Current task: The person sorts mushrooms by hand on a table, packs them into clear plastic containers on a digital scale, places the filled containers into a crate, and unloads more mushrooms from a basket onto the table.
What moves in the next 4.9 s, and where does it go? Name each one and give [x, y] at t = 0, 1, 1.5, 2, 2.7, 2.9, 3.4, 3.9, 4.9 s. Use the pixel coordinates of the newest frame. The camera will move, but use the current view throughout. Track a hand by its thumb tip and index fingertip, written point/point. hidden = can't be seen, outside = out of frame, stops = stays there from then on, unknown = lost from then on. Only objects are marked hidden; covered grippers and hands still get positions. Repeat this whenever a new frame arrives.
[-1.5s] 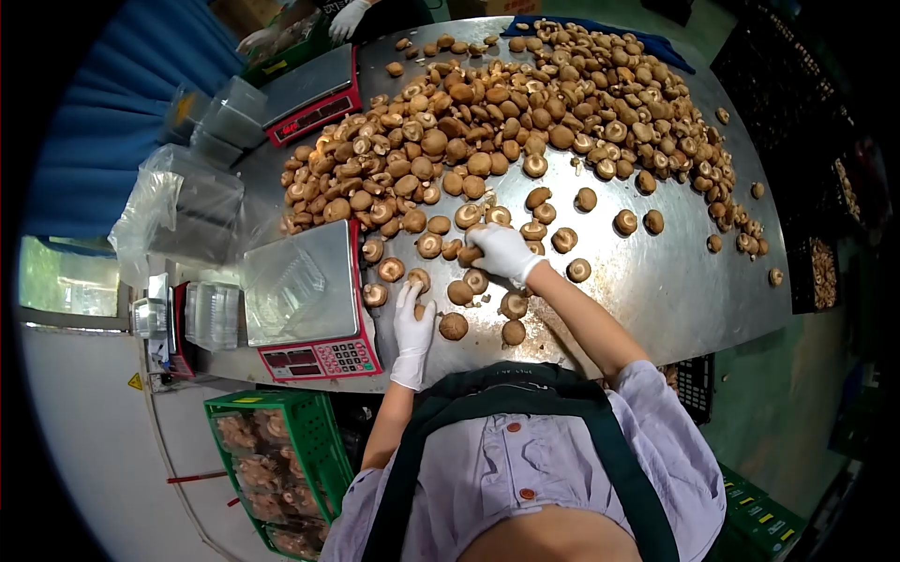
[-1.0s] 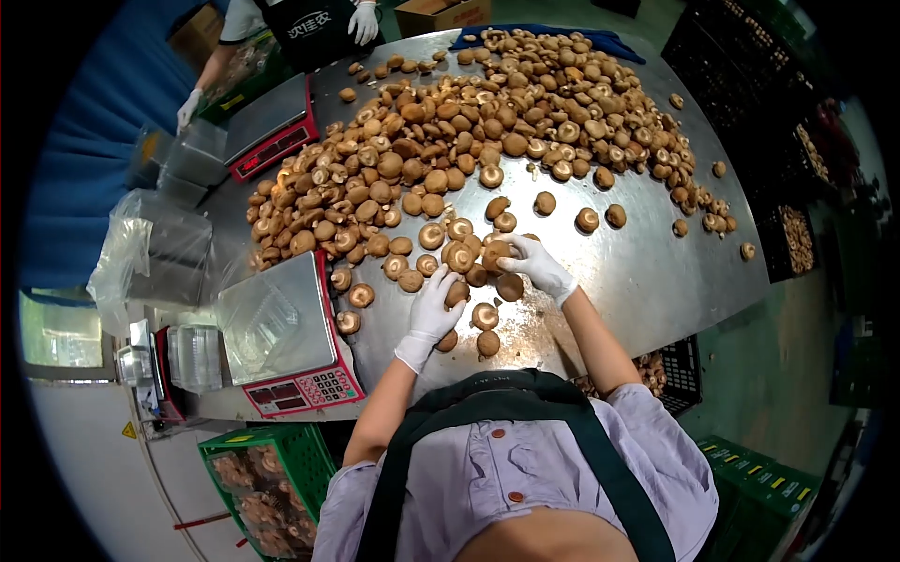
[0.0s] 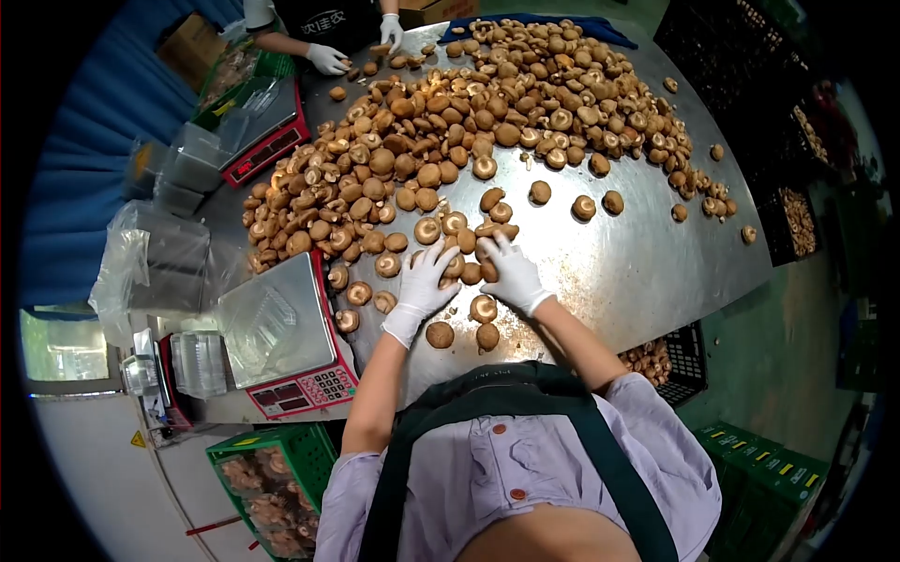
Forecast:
handful of brown mushrooms: hidden [455, 297] [466, 296] [454, 249] [443, 241] [446, 232] [389, 246] [249, 331] [262, 323]
small brown mushroom: hidden hidden hidden hidden hidden hidden hidden [455, 260] [493, 251]
left hand: [460, 289]/[455, 250] [449, 351]/[416, 295] [457, 325]/[434, 268] [451, 282]/[426, 220] [453, 275]/[420, 219] [452, 267]/[422, 215] [393, 282]/[357, 230] [251, 352]/[223, 334] [424, 279]/[398, 237]
right hand: [485, 289]/[482, 243] [491, 349]/[476, 287] [485, 328]/[489, 270] [461, 276]/[465, 216] [453, 266]/[443, 210] [457, 256]/[442, 210] [404, 271]/[377, 215] [265, 347]/[231, 314] [493, 259]/[499, 237]

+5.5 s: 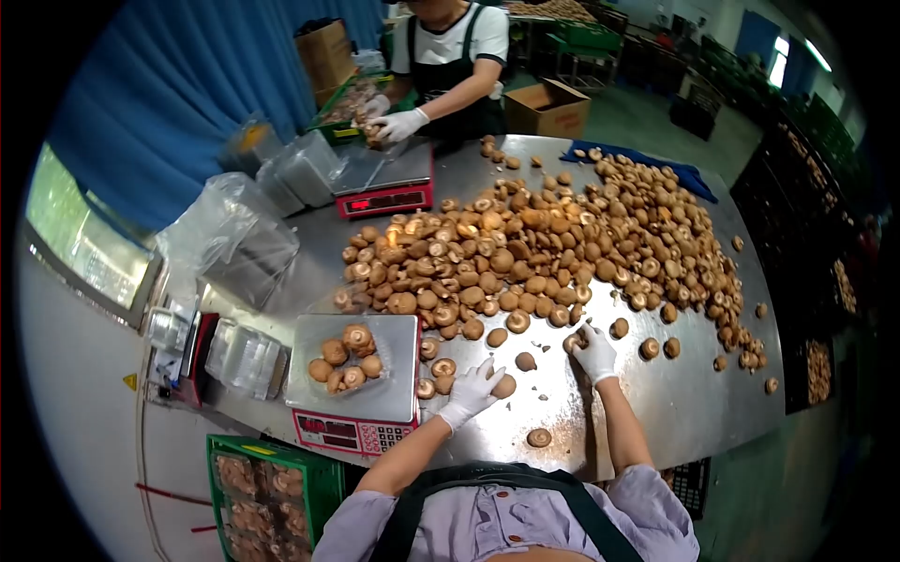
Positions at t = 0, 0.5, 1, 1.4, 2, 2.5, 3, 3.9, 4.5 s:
clear plastic clamshell container: [347, 361] [347, 361] [347, 361] [347, 361] [347, 361] [347, 361] [347, 361] [351, 358] [365, 439]
handful of brown mushrooms: [346, 360] [346, 360] [346, 360] [346, 360] [346, 360] [346, 360] [346, 360] [341, 362] [346, 449]
large brown mushroom: [502, 385] [434, 372] [314, 359] [315, 362] [230, 366] [361, 377] hidden hidden hidden
small brown mushroom: [575, 343] [571, 342] [340, 336] [351, 335] [351, 335] [351, 335] [351, 335] hidden hidden
left hand: [497, 391]/[504, 367] [446, 384]/[436, 357] [320, 362]/[305, 345] [317, 360]/[311, 349] [224, 366]/[219, 353] [373, 387]/[357, 362] [285, 322]/[272, 312] [314, 394]/[316, 389] [318, 450]/[297, 440]
right hand: [577, 342]/[581, 328] [565, 345]/[571, 337] [339, 367]/[337, 350] [367, 348]/[365, 338] [467, 354]/[467, 337] [428, 367]/[439, 351] [467, 359]/[473, 333] [384, 370]/[388, 368] [382, 409]/[370, 409]

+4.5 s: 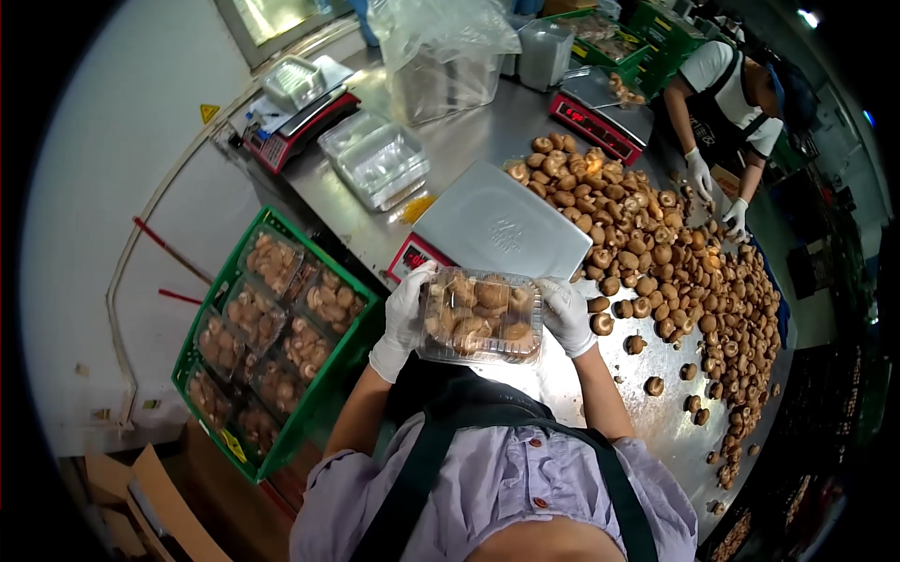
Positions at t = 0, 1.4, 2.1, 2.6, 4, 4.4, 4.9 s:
clear plastic clamshell container: [481, 315] [316, 309] stops
clear plastic clamshell container: hidden hidden [385, 161] [425, 160] [512, 246] stops
handful of brown mushrooms: [480, 315] [312, 307] stops
handful of brown mushrooms: hidden hidden [615, 301] [615, 301] [653, 292] [644, 299] [555, 250]
left hand: [440, 297]/[431, 273] [344, 240]/[326, 222] [382, 163]/[374, 167] [419, 161]/[419, 154] [653, 265]/[651, 280] [644, 282]/[642, 286] [563, 231]/[556, 215]
right hand: [541, 301]/[539, 294] [471, 355]/[471, 351] [531, 383]/[530, 381] [587, 407]/[599, 406] [660, 308]/[682, 282] [652, 318]/[674, 285] [579, 281]/[612, 233]

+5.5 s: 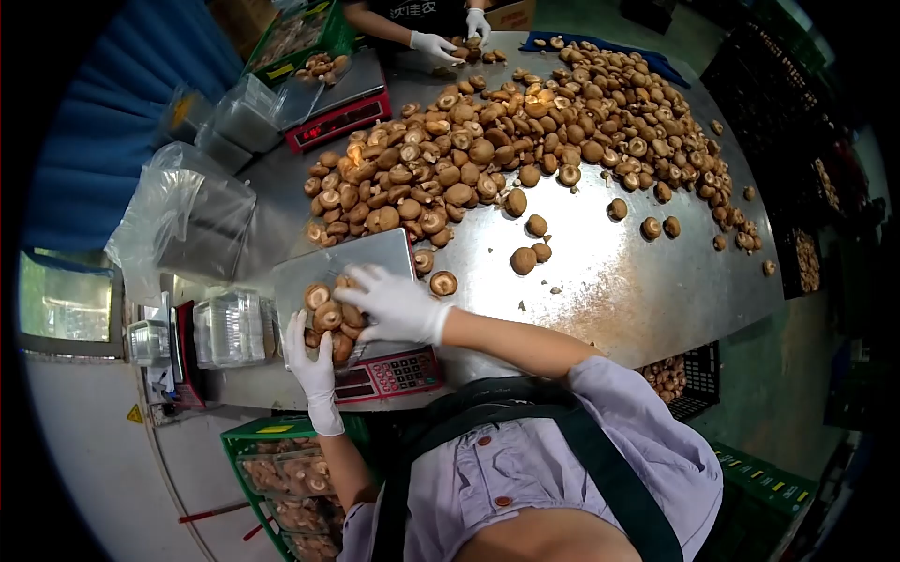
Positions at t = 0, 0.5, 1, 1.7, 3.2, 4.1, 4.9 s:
left hand: [324, 334]/[304, 314] [269, 338]/[266, 326] [272, 316]/[271, 310] [239, 336]/[247, 309] [337, 346]/[304, 339] [317, 282]/[318, 272] [301, 303]/[298, 287]
right hand: [365, 336]/[340, 291] [525, 276]/[526, 250] [505, 270]/[507, 238] [338, 330]/[318, 304] [360, 299]/[351, 301] [699, 318]/[703, 318] [534, 220]/[539, 202]

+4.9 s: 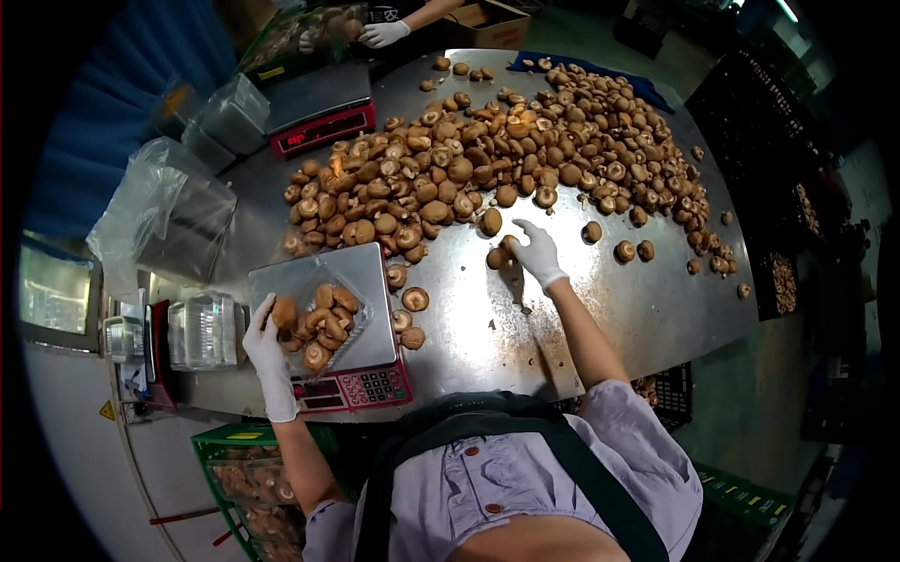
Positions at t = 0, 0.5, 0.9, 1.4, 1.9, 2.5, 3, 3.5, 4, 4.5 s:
clear plastic clamshell container: [323, 323] [323, 323] [323, 323] [323, 323] [323, 323] [325, 321] [336, 311] [373, 392] [323, 437] [312, 511]
handful of brown mushrooms: [322, 325] [322, 325] [322, 325] [322, 325] [322, 325] [322, 325] [324, 322] [361, 409] [313, 458] [309, 517]
left hand: [274, 312]/[272, 295] [305, 356]/[298, 351] [303, 360]/[288, 347] [314, 355]/[290, 341] [222, 327]/[224, 320] [273, 362]/[258, 342] [312, 378]/[306, 370] [331, 425]/[296, 421] [320, 511]/[296, 476] [288, 540]/[293, 533]
right hand: [508, 241]/[515, 223] [470, 234]/[468, 224] [445, 243]/[451, 226] [328, 298]/[298, 291] [407, 255]/[399, 243] [372, 276]/[370, 263] [377, 318]/[374, 315] [383, 366]/[369, 368] [356, 486]/[341, 478] [366, 449]/[364, 443]

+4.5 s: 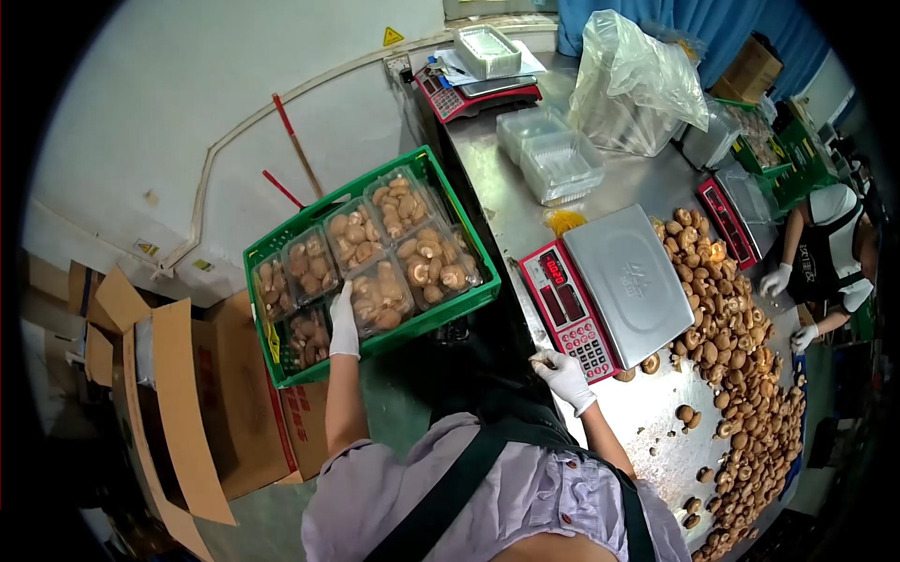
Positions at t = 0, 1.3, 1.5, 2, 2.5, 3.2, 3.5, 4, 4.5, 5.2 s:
clear plastic clamshell container: hidden [577, 179] [575, 171] hidden hidden [654, 233] [658, 316] [685, 368] hidden hidden
left hand: [349, 277]/[354, 280] [572, 178]/[566, 172] [568, 173]/[568, 166] [579, 177]/[583, 169] unknown
right hand: [533, 364]/[533, 360] [588, 425]/[587, 423] [595, 427]/[593, 424] [615, 444]/[612, 442] unknown

